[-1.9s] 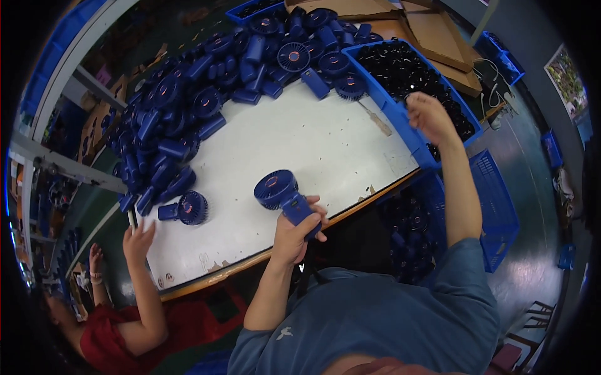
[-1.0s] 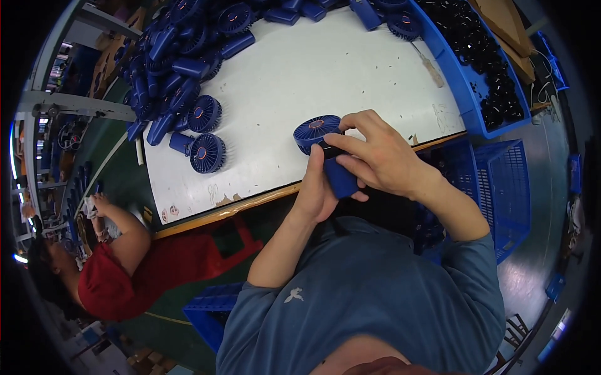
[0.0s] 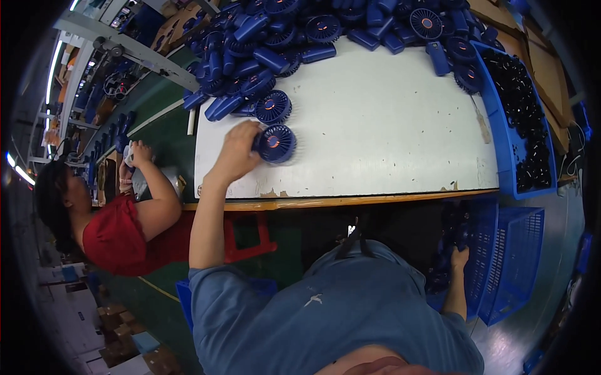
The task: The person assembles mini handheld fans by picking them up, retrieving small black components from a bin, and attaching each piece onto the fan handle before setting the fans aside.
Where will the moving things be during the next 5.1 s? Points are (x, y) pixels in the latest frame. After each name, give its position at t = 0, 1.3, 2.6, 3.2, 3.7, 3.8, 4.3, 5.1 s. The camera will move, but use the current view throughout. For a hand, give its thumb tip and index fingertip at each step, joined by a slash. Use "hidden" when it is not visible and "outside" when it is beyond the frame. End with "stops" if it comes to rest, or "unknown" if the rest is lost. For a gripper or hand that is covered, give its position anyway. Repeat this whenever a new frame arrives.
blue handheld fan: (272, 143) (387, 154) (397, 173) (458, 239) hidden hidden hidden hidden
blue handheld fan: (267, 108) (267, 108) (267, 108) (291, 117) (353, 145) (376, 174) (380, 164) (362, 169)
left hand: (254, 150)/(259, 130) (387, 198)/(390, 185) (414, 193)/(413, 170) (313, 142)/(293, 107) (360, 177)/(350, 149) (388, 197)/(376, 167) (386, 184)/(405, 172) (388, 202)/(389, 194)
right hand: (456, 246)/(464, 244) (515, 124)/(513, 114) (392, 206)/(405, 175) (457, 247)/(464, 246) (415, 221)/(418, 203) (381, 227)/(385, 203) (402, 203)/(404, 188) (513, 130)/(513, 125)

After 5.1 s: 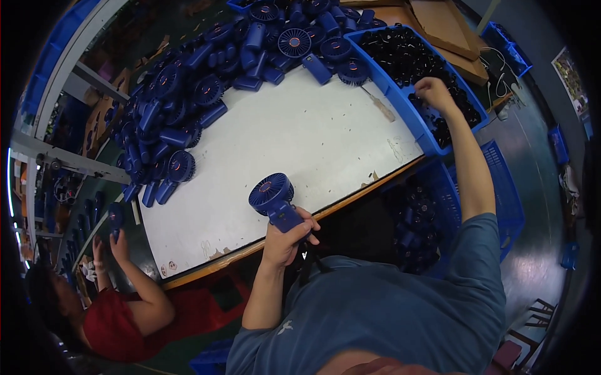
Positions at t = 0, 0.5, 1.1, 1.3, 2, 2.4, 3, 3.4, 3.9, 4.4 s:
blue handheld fan: (277, 203) (282, 194) (298, 209) (301, 208) (302, 211) (352, 199) (412, 203) hidden hidden hidden
blue handheld fan: hidden (196, 210) (196, 210) (196, 210) (196, 210) (196, 210) (205, 205) (301, 215) (306, 190) (278, 195)
small black plastic piece: (416, 92) (325, 194) (298, 207) (303, 209) (306, 213) hidden hidden hidden hidden hidden
left hand: (309, 223)/(308, 215) (313, 197)/(313, 184) (282, 205)/(321, 200) (282, 197)/(314, 191) (290, 202)/(327, 203) (314, 215)/(291, 173) (208, 221)/(191, 197) (297, 208)/(272, 187) (329, 229)/(332, 205) (315, 204)/(307, 193)
right hand: (418, 94)/(416, 89) (331, 201)/(316, 183) (312, 217)/(298, 198) (312, 224)/(299, 197) (319, 230)/(303, 203) (349, 238)/(341, 213) (408, 216)/(412, 208) (309, 248)/(313, 224) (420, 87)/(416, 78) (328, 206)/(323, 196)

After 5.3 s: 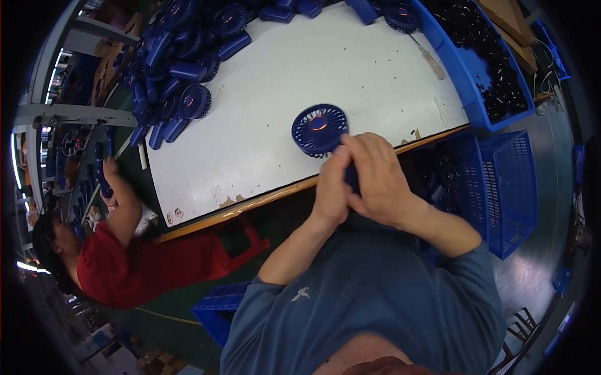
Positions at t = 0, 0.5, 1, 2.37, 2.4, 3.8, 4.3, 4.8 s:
blue handheld fan: (329, 141) (449, 170) hidden hidden hidden hidden hidden hidden
blue handheld fan: (189, 108) (189, 108) (245, 137) (298, 135) (297, 135) (455, 169) (446, 178) hidden
small black plastic piece: hidden hidden hidden (453, 48) (438, 58) hidden hidden hidden
left hand: (347, 151)/(364, 142) (196, 127)/(176, 110) (266, 147)/(249, 133) (339, 167)/(339, 147) (342, 163)/(342, 143) (192, 118)/(168, 109) (180, 121)/(161, 116) (178, 124)/(165, 119)
right hand: (348, 181)/(350, 140) (444, 186)/(452, 176) (409, 177)/(408, 164) (456, 49)/(451, 39) (446, 66)/(439, 52) (443, 184)/(450, 168) (444, 190)/(451, 186) (438, 169)/(439, 163)

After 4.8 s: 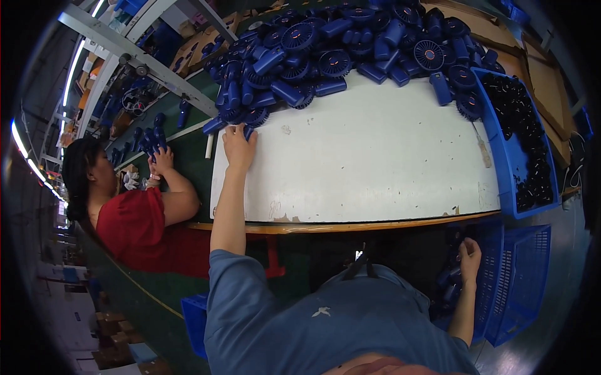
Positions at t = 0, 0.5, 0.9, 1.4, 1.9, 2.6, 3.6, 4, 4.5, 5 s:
blue handheld fan: (252, 122) (303, 164) (356, 216) (402, 196) (370, 189) (368, 186) (391, 188) (480, 248) hidden hidden
blue handheld fan: hidden hidden hidden hidden (296, 197) (296, 197) (296, 197) (296, 197) (343, 200) (400, 197)
left hand: (253, 134)/(242, 125) (309, 186)/(291, 165) (345, 197)/(346, 186) (392, 226)/(401, 203) (398, 230)/(397, 219) (401, 217)/(396, 202) (397, 208)/(407, 197) (271, 188)/(289, 166) (352, 224)/(345, 196) (384, 192)/(414, 196)
right hand: (463, 245)/(465, 240) (400, 240)/(400, 225) (358, 248)/(366, 230) (469, 159)/(467, 152) (510, 138)/(511, 139) (405, 215)/(408, 206) (389, 228)/(400, 194) (459, 261)/(467, 250) (442, 250)/(445, 239) (390, 236)/(398, 221)

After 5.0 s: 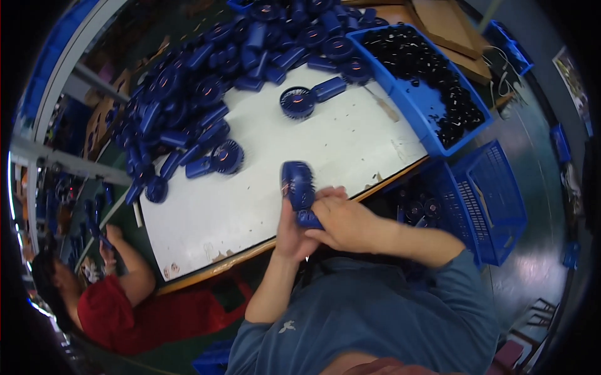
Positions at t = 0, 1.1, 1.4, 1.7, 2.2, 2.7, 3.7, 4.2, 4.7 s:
blue handheld fan: (300, 197) (265, 196) (275, 206) (279, 207) (303, 180) (423, 192) hidden hidden hidden
blue handheld fan: (219, 160) (219, 160) (219, 160) (219, 160) (219, 160) (219, 160) (303, 193) (266, 209) (278, 192)
small black plastic piece: hidden (318, 208) (298, 207) (290, 208) hidden hidden hidden hidden hidden
left hand: (288, 198)/(324, 186) (312, 208)/(306, 199) (309, 222)/(311, 210) (280, 206)/(312, 204) (325, 184)/(342, 189) (212, 176)/(204, 152) (292, 199)/(330, 182) (302, 239)/(298, 223) (330, 204)/(324, 186)
right hand: (316, 234)/(319, 215) (321, 219)/(323, 207) (315, 212)/(305, 202) (302, 216)/(288, 201) (327, 216)/(331, 168) (408, 215)/(413, 196) (318, 229)/(325, 212) (427, 88)/(427, 82) (351, 197)/(343, 175)

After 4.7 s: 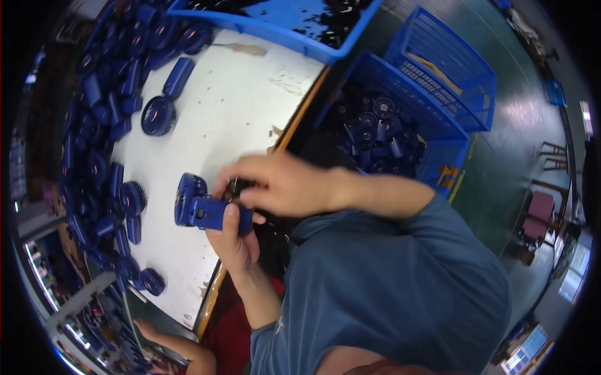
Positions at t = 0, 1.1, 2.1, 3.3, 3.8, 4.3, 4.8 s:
blue handheld fan: (203, 206) (258, 211) (253, 215) (380, 111) hidden hidden hidden
blue handheld fan: (148, 282) (148, 282) (148, 282) (147, 301) (291, 247) (286, 232) (252, 231)
left hand: (233, 205)/(223, 184) (243, 217)/(272, 184) (293, 208)/(294, 186) (150, 298)/(145, 304) (284, 294)/(280, 232) (249, 223)/(230, 204) (213, 244)/(254, 175)
right hand: (245, 188)/(221, 170) (275, 230)/(251, 213) (293, 226)/(272, 185) (382, 101)/(384, 96) (295, 205)/(276, 198) (310, 245)/(312, 240) (293, 261)/(280, 232)

